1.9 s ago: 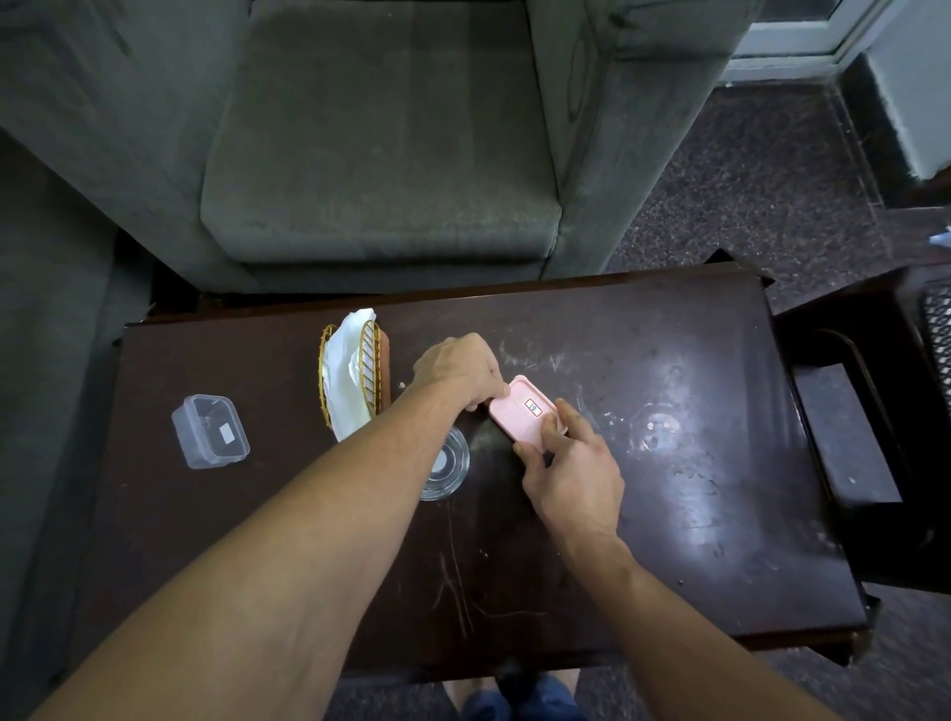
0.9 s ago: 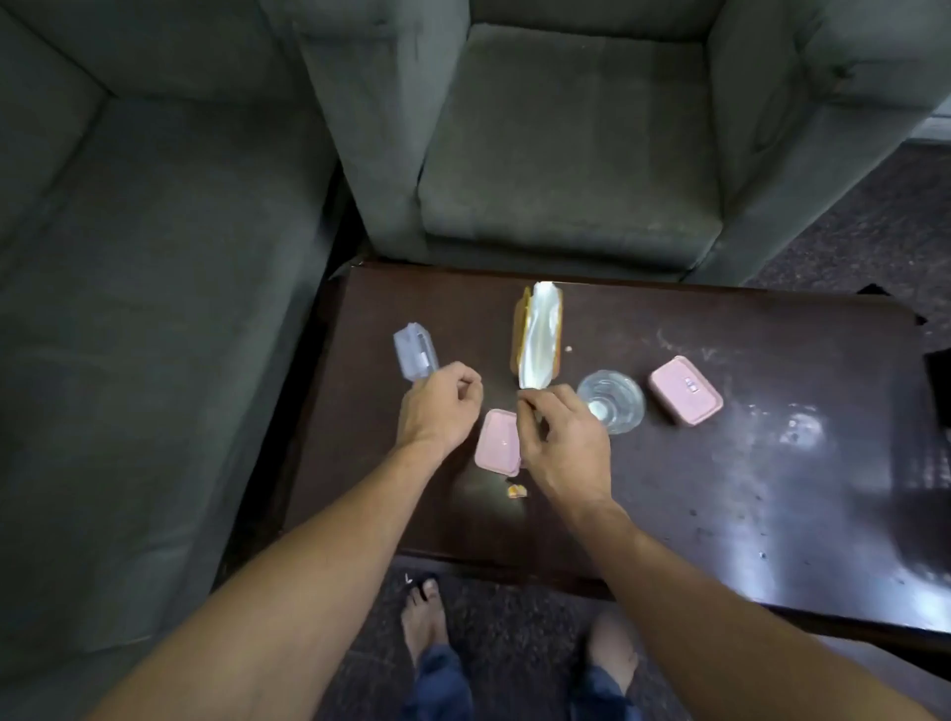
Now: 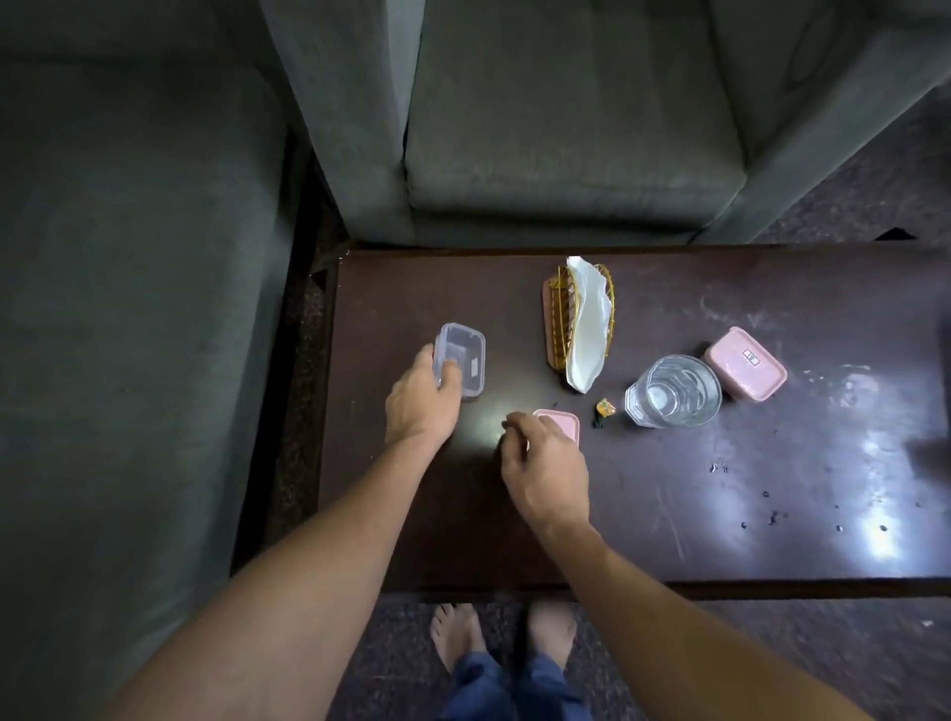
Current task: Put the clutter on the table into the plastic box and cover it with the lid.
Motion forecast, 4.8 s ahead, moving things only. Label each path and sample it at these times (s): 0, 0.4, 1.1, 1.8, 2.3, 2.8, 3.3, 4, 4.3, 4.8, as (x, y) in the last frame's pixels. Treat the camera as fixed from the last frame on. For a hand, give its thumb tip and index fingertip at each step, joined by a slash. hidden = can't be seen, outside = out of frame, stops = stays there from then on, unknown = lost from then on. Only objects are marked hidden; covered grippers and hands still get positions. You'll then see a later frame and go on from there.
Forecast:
clear plastic box: (461, 360) (481, 415) (486, 427) (499, 432) (503, 432) (503, 433) (498, 431) (492, 441) (502, 452) (502, 462)
pink plastic lid: (559, 425) (559, 425) (559, 425) (559, 425) (559, 425) (553, 443) (549, 431) (507, 438) (499, 420) (505, 433)
yellow and green wrapped candy: (603, 409) (603, 409) (603, 409) (602, 408) (582, 422) (505, 451) (505, 451) hidden hidden hidden
left hand: (448, 359)/(437, 346) (460, 417)/(456, 414) (452, 422)/(463, 425) (472, 424)/(472, 419) (480, 419)/(478, 425) (478, 418)/(476, 434) (474, 415)/(472, 427) (504, 405)/(496, 433) (480, 409)/(488, 418) (485, 426)/(484, 414)
right hand: (517, 431)/(509, 423) (585, 495)/(595, 485) (501, 448)/(513, 433) (606, 431)/(610, 400) (583, 425)/(587, 430) (561, 448)/(572, 426) (541, 454)/(575, 437) (530, 432)/(515, 419) (541, 431)/(538, 408) (529, 444)/(531, 434)

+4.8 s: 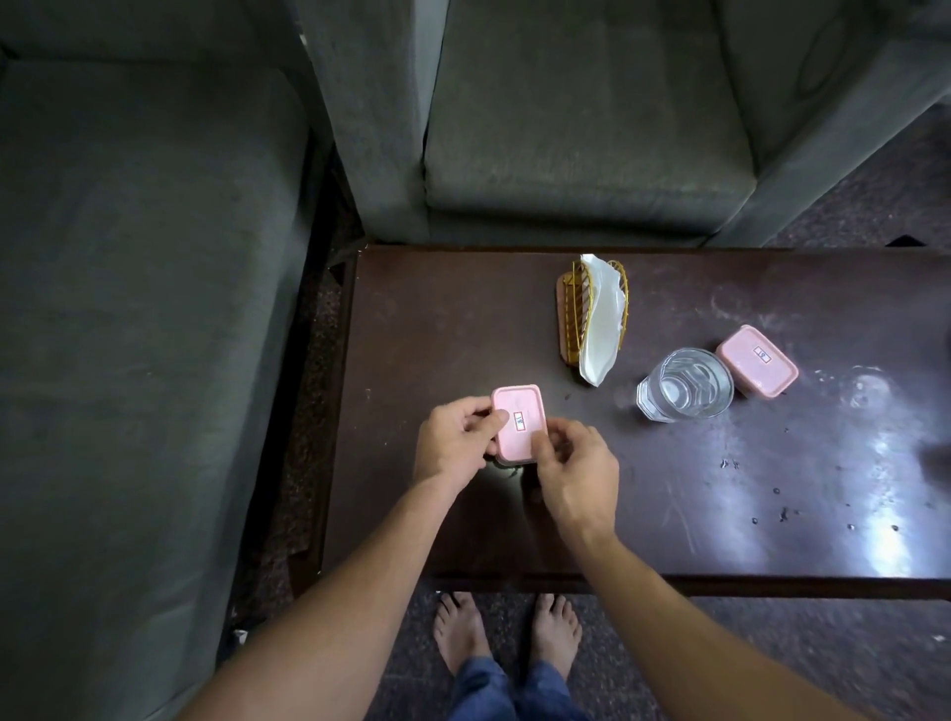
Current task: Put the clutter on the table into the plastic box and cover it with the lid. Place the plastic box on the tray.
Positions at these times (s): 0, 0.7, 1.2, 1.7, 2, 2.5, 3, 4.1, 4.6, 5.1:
clear plastic box: (514, 452) (514, 443) (517, 433) (515, 429) (515, 429) (522, 433) (749, 511) outside outside outside
pink plastic lid: (519, 422) (516, 426) (517, 423) (515, 421) (516, 420) (524, 426) (765, 507) outside outside outside
left hand: (499, 414)/(498, 403) (495, 414)/(488, 415) (503, 414)/(490, 417) (503, 416)/(489, 416) (503, 417)/(490, 418) (505, 419)/(495, 416) (723, 504)/(706, 480) outside outside outside
right hand: (542, 433)/(544, 424) (548, 435)/(542, 424) (539, 437)/(531, 436) (543, 390)/(547, 451) (531, 394)/(540, 442) (533, 421)/(530, 435) (759, 504)/(752, 502) outside outside outside

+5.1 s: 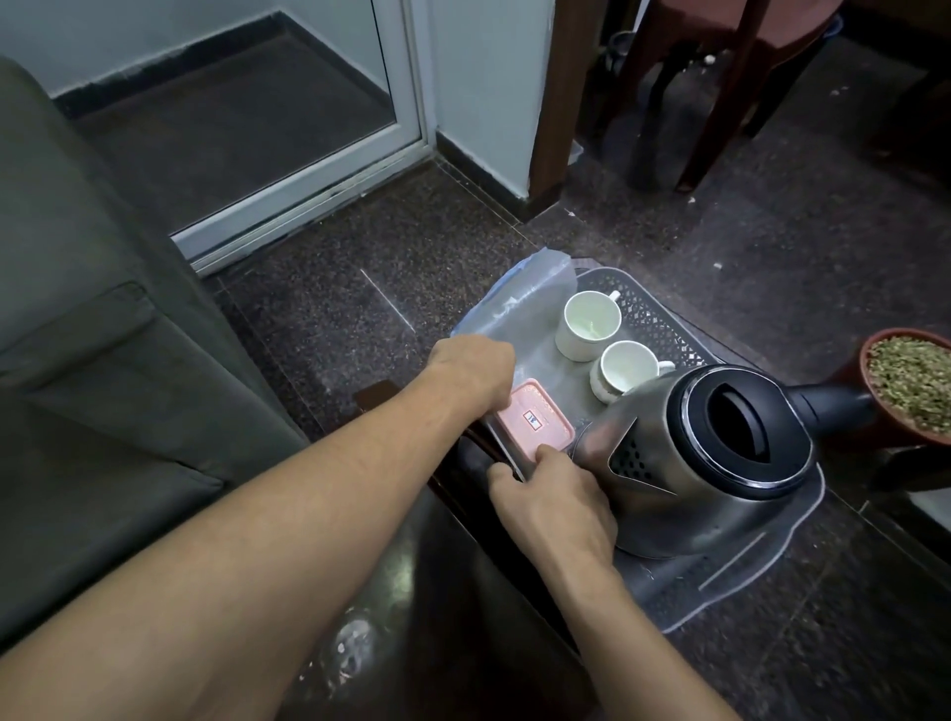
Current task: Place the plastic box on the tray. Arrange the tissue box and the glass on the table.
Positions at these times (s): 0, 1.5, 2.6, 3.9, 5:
clear plastic box: (525, 433) (503, 467) hidden hidden hidden
pink plastic lid: (533, 421) (504, 453) hidden hidden hidden
pink box with pink lid: hidden outside (537, 401) (540, 413) hidden
left hand: (502, 389)/(497, 379) outside (508, 365)/(517, 370) (508, 369)/(485, 406) outside
right hand: (504, 465)/(523, 478) outside (526, 465)/(533, 426) (513, 466)/(514, 439) outside

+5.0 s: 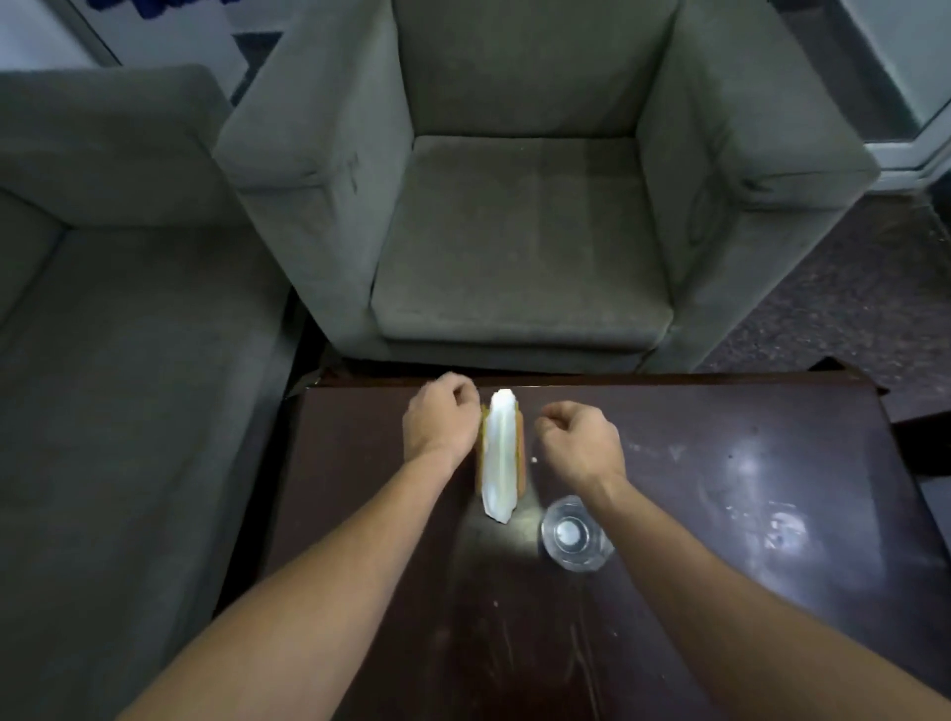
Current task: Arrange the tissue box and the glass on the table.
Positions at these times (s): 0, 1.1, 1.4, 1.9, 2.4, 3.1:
clear drinking glass: (575, 534) (575, 534) (575, 534) (573, 533) (572, 531) (580, 480)
wicker tissue holder with white tissues: (501, 453) (474, 462) stops
left hand: (466, 387)/(475, 386) (434, 440)/(428, 423) (489, 506)/(493, 480) (560, 583)/(534, 512) (545, 568)/(547, 521) (574, 573)/(569, 512)
right hand: (545, 419)/(538, 411) (512, 432)/(501, 434) (653, 485)/(648, 461) (581, 578)/(597, 493) (554, 567)/(578, 511) (554, 508)/(590, 464)

